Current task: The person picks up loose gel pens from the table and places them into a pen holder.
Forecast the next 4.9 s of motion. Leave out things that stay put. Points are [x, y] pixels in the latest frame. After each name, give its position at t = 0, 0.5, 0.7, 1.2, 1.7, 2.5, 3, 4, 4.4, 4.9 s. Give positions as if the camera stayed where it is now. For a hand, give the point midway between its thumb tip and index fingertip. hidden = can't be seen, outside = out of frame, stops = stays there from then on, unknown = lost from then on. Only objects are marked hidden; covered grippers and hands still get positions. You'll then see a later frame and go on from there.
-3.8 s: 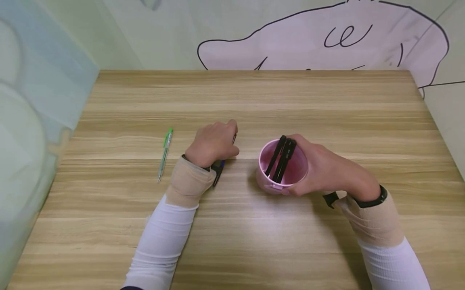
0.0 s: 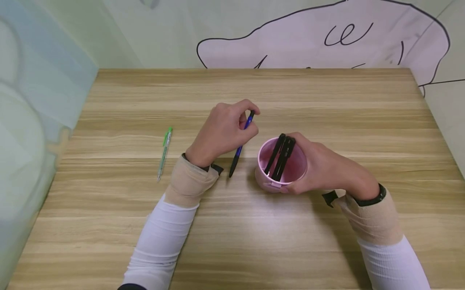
blue pen with black grip: [241, 144] [243, 146] [246, 145] [249, 144] [253, 141] [249, 136] [251, 135] [260, 136] [266, 139] [268, 154]
left hand: [245, 120] [247, 119] [250, 118] [251, 116] [249, 112] [244, 103] [244, 100] [253, 106] [259, 112] [260, 114]

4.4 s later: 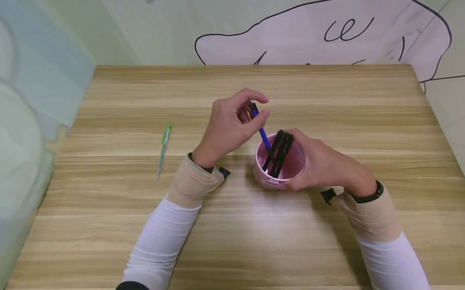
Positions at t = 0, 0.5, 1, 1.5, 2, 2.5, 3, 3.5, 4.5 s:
blue pen with black grip: [264, 137] [266, 152] stops
left hand: [258, 109] [258, 111] [258, 111] [255, 110] [253, 111] [250, 113] [247, 116] [245, 119] [233, 121]

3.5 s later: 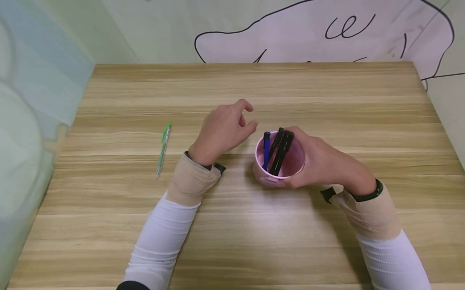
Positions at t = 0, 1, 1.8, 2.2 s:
left hand: [245, 117] [233, 120] [221, 125] [218, 126]

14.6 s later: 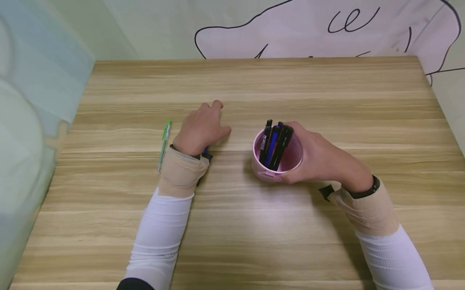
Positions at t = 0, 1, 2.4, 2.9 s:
left hand: [216, 118] [208, 127] [215, 129] [217, 128]

